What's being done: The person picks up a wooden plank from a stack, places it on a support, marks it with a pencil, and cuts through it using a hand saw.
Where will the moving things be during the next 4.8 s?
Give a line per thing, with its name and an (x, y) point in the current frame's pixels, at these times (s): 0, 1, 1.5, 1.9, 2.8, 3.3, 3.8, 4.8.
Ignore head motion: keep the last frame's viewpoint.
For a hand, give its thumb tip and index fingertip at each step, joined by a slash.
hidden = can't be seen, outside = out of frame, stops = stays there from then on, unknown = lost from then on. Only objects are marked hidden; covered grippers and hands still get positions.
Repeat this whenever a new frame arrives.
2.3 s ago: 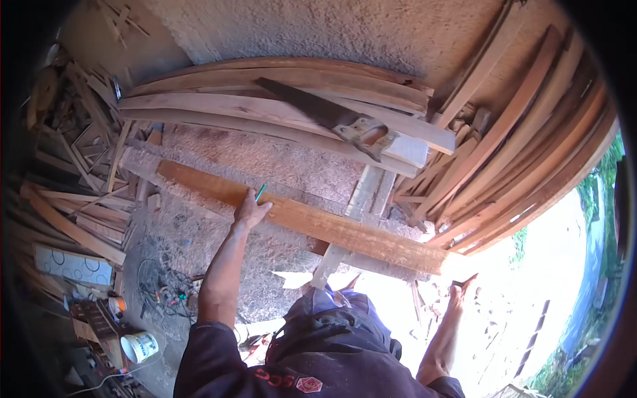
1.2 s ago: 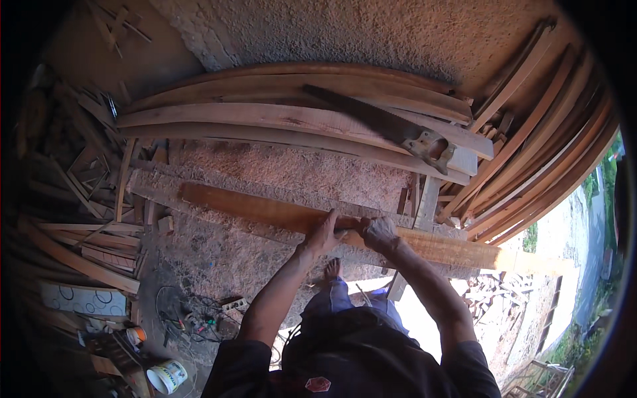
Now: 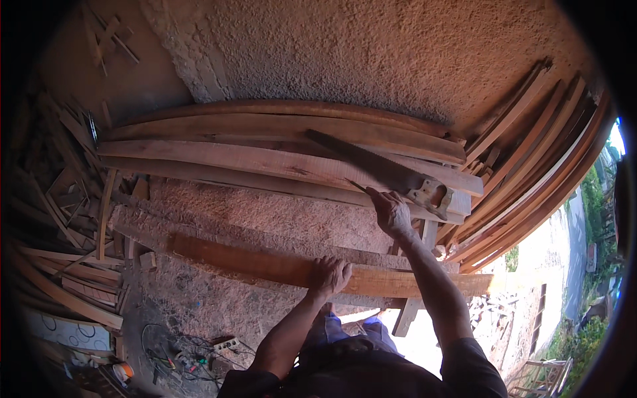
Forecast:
long orange-brown wooden plank: (358, 280) (398, 285) (375, 280) (387, 284) (375, 282) (365, 279) stops
hand saw with wooden handle: (388, 173) (388, 173) (388, 173) (395, 178) (425, 374) (353, 341) (350, 349) (355, 323)
left hand: (349, 266)/(341, 267) (344, 265)/(335, 267) (344, 263)/(335, 265) (349, 268)/(340, 268) (344, 295)/(346, 263) (352, 265)/(339, 265) (357, 262)/(344, 263) (343, 266)/(347, 253)
right hand: (377, 202)/(370, 190) (443, 295)/(439, 300) (441, 249)/(449, 237) (426, 212)/(424, 190) outside (338, 388)/(353, 383) (340, 389)/(355, 382) (347, 368)/(358, 361)

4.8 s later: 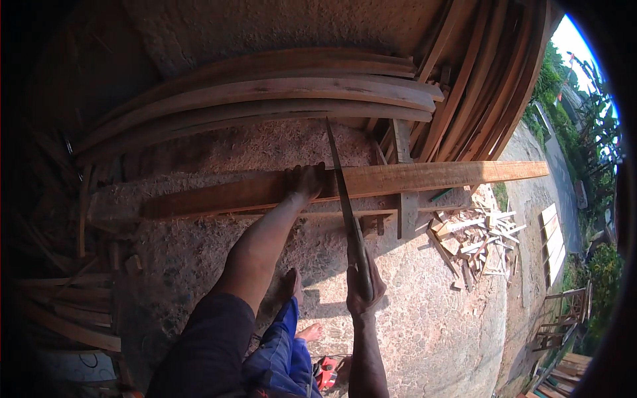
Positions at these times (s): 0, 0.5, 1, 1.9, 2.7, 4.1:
hand saw with wooden handle: (347, 212) (345, 211) (348, 243) (347, 253) (344, 217) (351, 263)
left hand: (321, 176)/(322, 164) (323, 177)/(317, 171) (318, 174)/(315, 172) (319, 173)/(312, 177) (318, 176)/(317, 168) (320, 174)/(313, 171)
right hand: (355, 281)/(366, 265) (348, 269)/(361, 251) (355, 312)/(364, 294) (352, 310)/(359, 293) (349, 291)/(359, 275) (358, 331)/(367, 313)

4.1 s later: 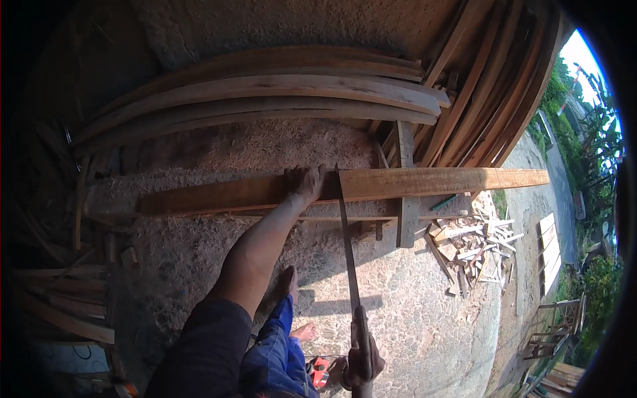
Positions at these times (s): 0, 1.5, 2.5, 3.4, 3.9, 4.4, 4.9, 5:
hand saw with wooden handle: (351, 271) (348, 219) (361, 238) (355, 268) (351, 265) (347, 246) (364, 253) (375, 264)
left hand: (325, 177)/(318, 174) (320, 181)/(318, 177) (335, 170)/(330, 173) (334, 173)/(332, 172) (326, 176)/(328, 170) (329, 177)/(328, 171) (336, 171)/(332, 171) (330, 169)/(325, 171)
right hand: (354, 339)/(364, 322) (346, 289)/(359, 273) (360, 308)/(379, 291) (353, 339)/(362, 324) (345, 328)/(354, 316) (345, 320)/(358, 305) (360, 344)/(375, 326) (364, 352)/(380, 333)

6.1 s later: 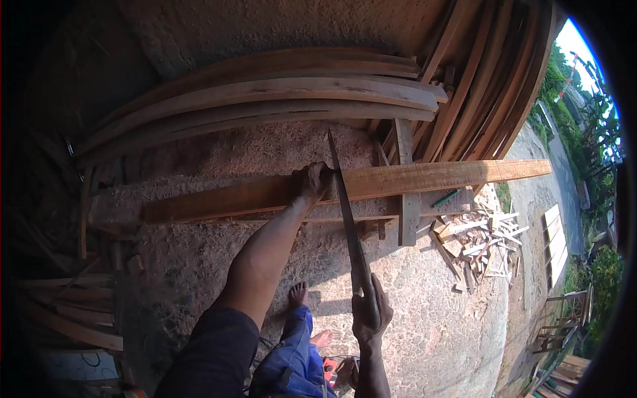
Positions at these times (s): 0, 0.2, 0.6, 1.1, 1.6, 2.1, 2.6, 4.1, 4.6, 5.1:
hand saw with wooden handle: (352, 237) (353, 240) (357, 242) (351, 235) (354, 219) (351, 216) (348, 236) (349, 222) (348, 213) (347, 233)
left hand: (334, 170)/(328, 174) (333, 170)/(327, 173) (331, 171)/(326, 172) (328, 172)/(325, 170) (330, 174)/(325, 172) (331, 175)/(328, 173) (321, 172)/(321, 170) (325, 178)/(327, 172) stops
right hand: (357, 298)/(370, 281) (356, 301)/(375, 282) (356, 306)/(372, 287) (354, 297)/(370, 278) (354, 281)/(368, 262) (354, 282)/(367, 265) (350, 304)/(363, 287) (350, 291)/(362, 276) (349, 277)/(362, 261) (349, 303)/(362, 286)

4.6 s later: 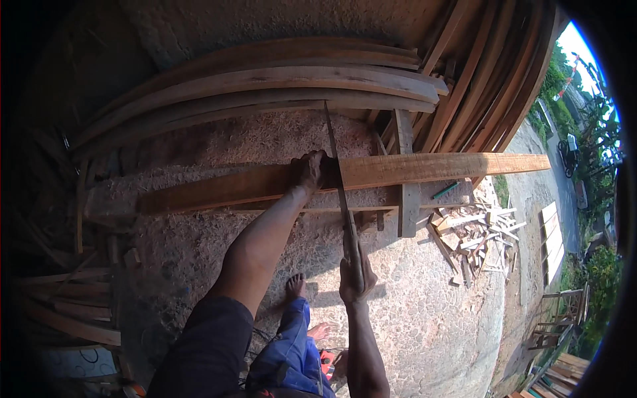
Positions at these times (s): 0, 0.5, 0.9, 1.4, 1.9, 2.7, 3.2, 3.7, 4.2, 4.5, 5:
long orange-brown wooden plank: (349, 173) (344, 172) (345, 173) (349, 172) (345, 173) (438, 97) (568, 149) (560, 100) (543, 80) (535, 86) (535, 86)
hand saw with wooden handle: (343, 202) (343, 223) (344, 222) (434, 208) (486, 270) (506, 281) (497, 311) (493, 299) (517, 266) (515, 261) (528, 233)
left hand: (320, 165)/(322, 161) (320, 165)/(322, 158) (323, 164)/(323, 162) (282, 188)/(276, 182) (232, 175)/(237, 177) outside unknown
right hand: (345, 267)/(358, 251) (346, 294)/(359, 277) (347, 297)/(359, 283) (410, 308)/(431, 293) (458, 325)/(477, 313) (486, 319)/(494, 313) (482, 337)/(486, 334) (479, 315)/(481, 313) (516, 276)/(516, 275) (514, 275)/(514, 275) (535, 264)/(522, 251)

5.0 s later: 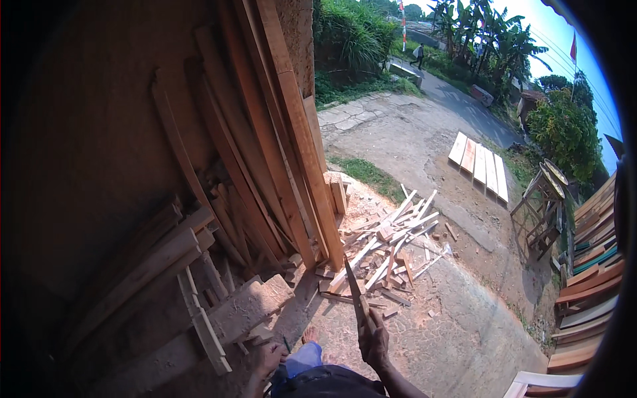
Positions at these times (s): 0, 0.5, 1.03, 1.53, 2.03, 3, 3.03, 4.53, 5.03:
hand saw with wooden handle: (358, 297) (257, 283) (232, 293) (231, 284) (228, 277) (226, 281) (225, 281) (218, 278) (218, 278)
pale pinkish wooden plank: (134, 277) (134, 277) (134, 277) (134, 277) (134, 277) (134, 277) (134, 277) (121, 311) (132, 336)
left hand: (282, 345)/(285, 350) (238, 361)/(245, 363) (192, 357)/(186, 353) (196, 342)/(182, 339) (200, 341)/(179, 340) unknown
right hand: (380, 328)/(371, 311) (282, 344)/(271, 333) (243, 342)/(237, 334) (244, 332)/(238, 326) (245, 326)/(239, 321) (243, 323)/(236, 313) (241, 321)/(235, 311) (204, 243)/(206, 233) (224, 282)/(224, 269)

